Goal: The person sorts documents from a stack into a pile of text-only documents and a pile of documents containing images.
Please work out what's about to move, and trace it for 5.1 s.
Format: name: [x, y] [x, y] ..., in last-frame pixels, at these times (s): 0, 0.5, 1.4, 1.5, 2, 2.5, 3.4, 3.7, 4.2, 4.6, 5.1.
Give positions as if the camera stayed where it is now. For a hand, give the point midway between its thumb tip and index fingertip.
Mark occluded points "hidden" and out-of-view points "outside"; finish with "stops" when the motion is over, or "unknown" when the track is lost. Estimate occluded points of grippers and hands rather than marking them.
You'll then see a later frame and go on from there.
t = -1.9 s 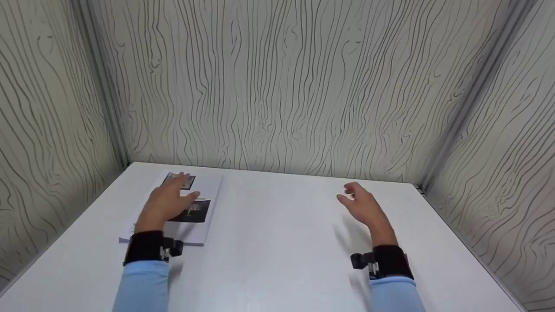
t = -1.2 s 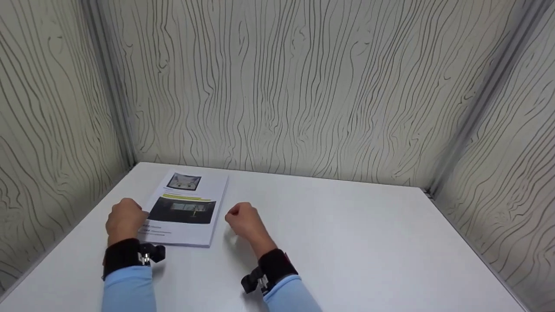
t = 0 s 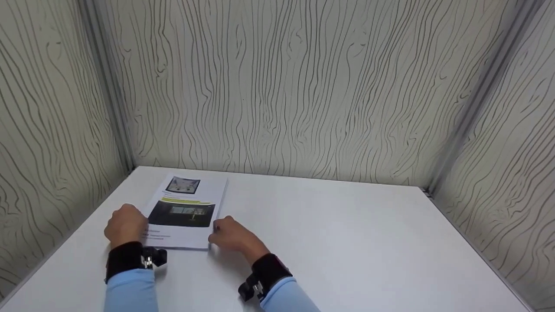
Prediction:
sheet with two photos and yellow highlighted text: [182, 208] [184, 209] [218, 185] [226, 181] [265, 189] [263, 214] stops
left hand: [144, 227] [154, 220] [187, 203] [196, 200] [234, 212] [232, 228] [229, 229] [215, 217] unknown
right hand: [219, 244] [218, 233] [258, 209] [267, 206] [305, 211] [302, 229] [306, 234] [301, 219] [226, 221] [213, 236] [213, 236]

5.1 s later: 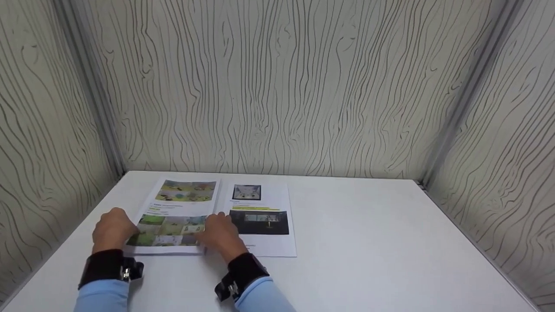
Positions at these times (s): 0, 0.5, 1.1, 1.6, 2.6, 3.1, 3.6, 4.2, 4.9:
sheet with colorful green pictures: [178, 211] [178, 211] [178, 212] [177, 212] [178, 212] [182, 208] [204, 195] [256, 200] [254, 211]
left hand: [138, 237] [138, 236] [137, 235] [137, 232] [144, 226] [148, 223] [172, 212] [224, 216] [223, 232]
right hand: [209, 240] [210, 240] [212, 238] [209, 235] [212, 232] [219, 231] [244, 219] [298, 226] [296, 232]

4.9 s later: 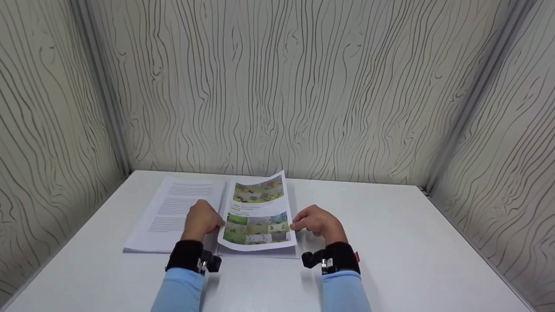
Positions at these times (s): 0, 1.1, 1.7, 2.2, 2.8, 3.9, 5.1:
right hand: [299, 234] [302, 243] [304, 234] [302, 230] [303, 229] [305, 226] [305, 222]

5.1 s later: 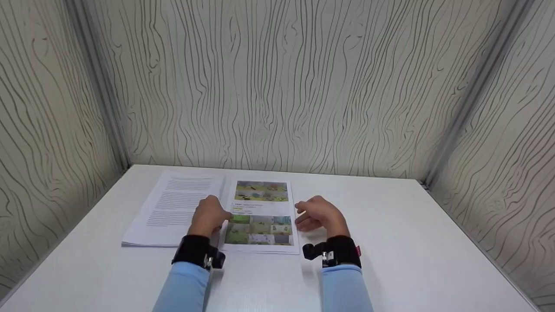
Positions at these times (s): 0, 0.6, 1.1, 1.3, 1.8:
left hand: [234, 224] [234, 225] [234, 224] [232, 217] [189, 187]
right hand: [304, 216] [303, 215] [304, 217] [305, 215] [289, 185]

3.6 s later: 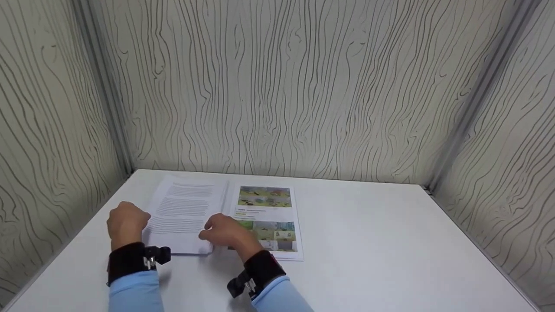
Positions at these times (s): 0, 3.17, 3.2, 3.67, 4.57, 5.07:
text-only sheet: [185, 211] [193, 212] [193, 211] [205, 197] [286, 189] [329, 190]
left hand: [148, 226] [159, 222] [159, 222] [172, 212] [261, 206] [303, 209]
right hand: [211, 241] [232, 234] [233, 235] [242, 222] [322, 209] [367, 212]

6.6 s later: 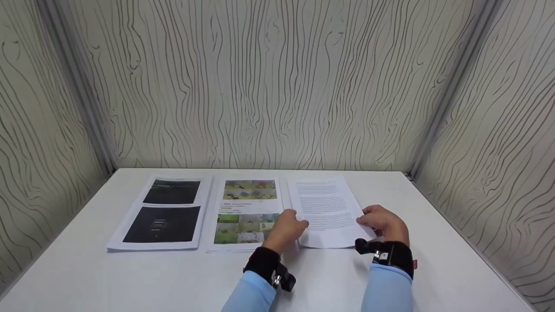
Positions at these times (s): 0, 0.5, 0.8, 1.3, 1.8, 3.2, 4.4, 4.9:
left hand: [307, 225] [306, 225] [306, 223] [304, 214] [277, 189] [151, 223] [152, 225] [146, 221]
right hand: [367, 223] [369, 224] [372, 224] [373, 208] [349, 165] [206, 230] [200, 233] [199, 232]

